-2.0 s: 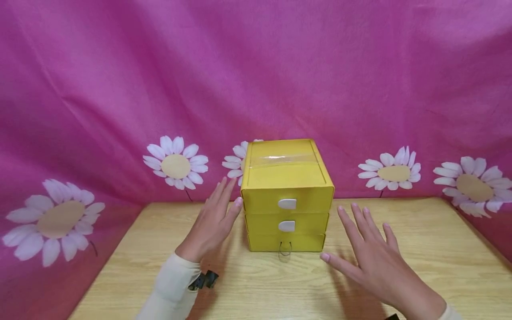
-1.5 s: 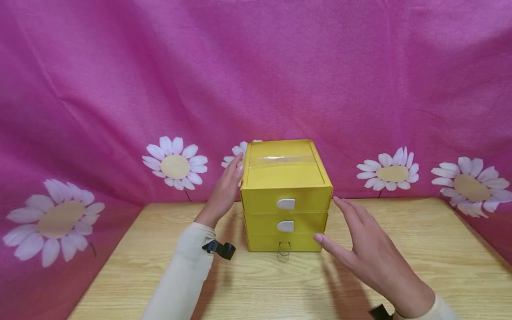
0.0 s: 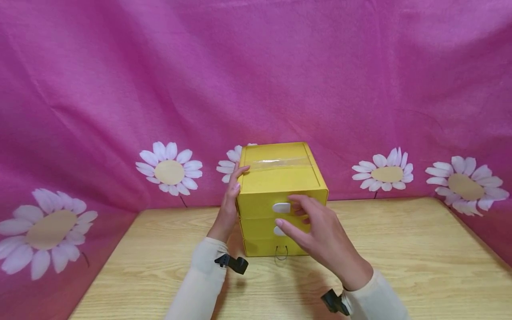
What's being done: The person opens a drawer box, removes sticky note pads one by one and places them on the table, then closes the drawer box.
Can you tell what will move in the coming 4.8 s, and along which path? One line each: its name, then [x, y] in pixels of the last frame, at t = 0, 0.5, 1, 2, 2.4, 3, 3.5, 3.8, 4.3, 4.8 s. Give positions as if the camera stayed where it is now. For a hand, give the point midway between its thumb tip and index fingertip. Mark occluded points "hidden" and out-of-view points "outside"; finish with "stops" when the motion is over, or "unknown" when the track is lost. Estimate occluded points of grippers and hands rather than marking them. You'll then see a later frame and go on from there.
yellow drawer with white handle: [282, 202] [282, 202] [282, 202] [282, 205] [282, 206] [282, 210] [283, 215] [283, 218] [283, 221] [285, 225]
right hand: [284, 210] [288, 208] [289, 206] [291, 209] [292, 211] [293, 217] [294, 221] [294, 225] [295, 230] [295, 235]

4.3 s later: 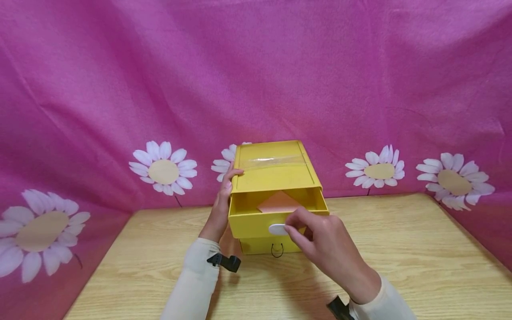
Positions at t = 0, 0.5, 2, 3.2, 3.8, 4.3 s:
yellow drawer with white handle: [278, 219] [279, 222] [280, 230] [281, 233] stops
right hand: [289, 227] [290, 231] [291, 246] [292, 255] [293, 258] [294, 259]

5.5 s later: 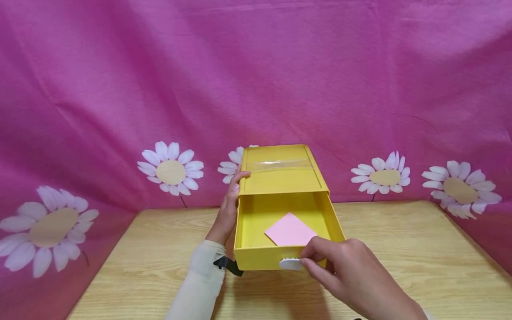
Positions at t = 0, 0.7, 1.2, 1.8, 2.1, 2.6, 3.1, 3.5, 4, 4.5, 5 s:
right hand: [302, 261] [308, 248] [305, 231] [296, 222] [290, 224] [284, 227] [283, 232] [289, 234] [290, 233] stops

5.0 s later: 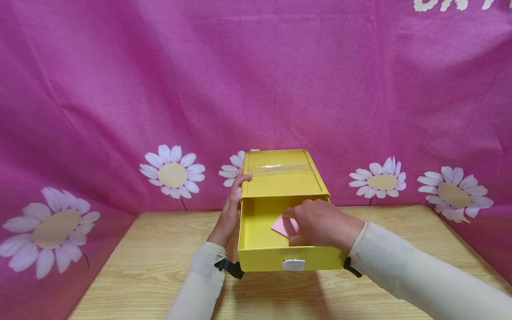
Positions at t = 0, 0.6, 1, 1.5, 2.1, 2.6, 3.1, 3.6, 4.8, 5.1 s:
pink sticky note pad: [287, 226] [287, 223] [289, 221] [297, 216] [311, 213] [328, 215] [346, 212] [361, 215] [361, 237] [361, 239]
right hand: [295, 232] [295, 231] [297, 228] [302, 223] [318, 222] [330, 219] [345, 216] [356, 216] [357, 237] [357, 238]

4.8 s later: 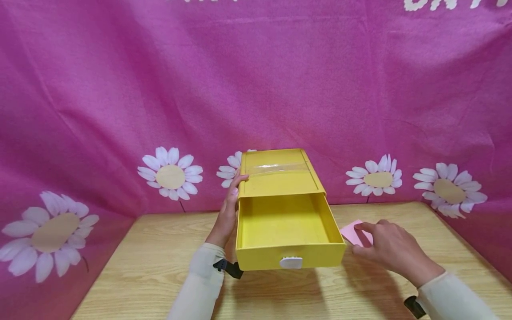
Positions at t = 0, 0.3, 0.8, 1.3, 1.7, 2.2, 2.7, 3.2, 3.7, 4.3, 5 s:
pink sticky note pad: [358, 234] [355, 237] [352, 242] [351, 247] [352, 251] [353, 252] [353, 253] [358, 255] [358, 255] [362, 253] [362, 253]
right hand: [354, 234] [353, 236] [354, 241] [353, 247] [354, 253] [357, 258] [360, 261] [361, 261] [360, 260] [352, 241] [348, 221]

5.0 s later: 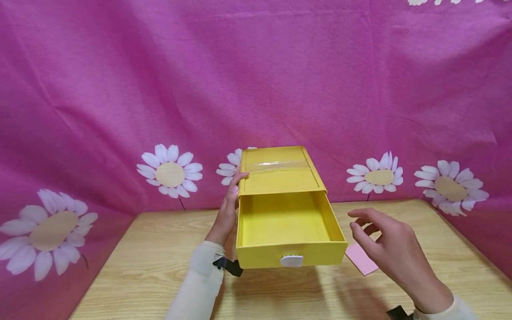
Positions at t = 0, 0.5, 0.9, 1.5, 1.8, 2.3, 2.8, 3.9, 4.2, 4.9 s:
yellow drawer with white handle: [290, 236] [290, 236] [290, 236] [290, 236] [290, 236] [290, 236] [290, 235] [287, 227] [286, 223] [285, 214]
right hand: [349, 219] [344, 227] [338, 239] [311, 257] [304, 259] [300, 257] [301, 255] [297, 238] [296, 231] [293, 220]

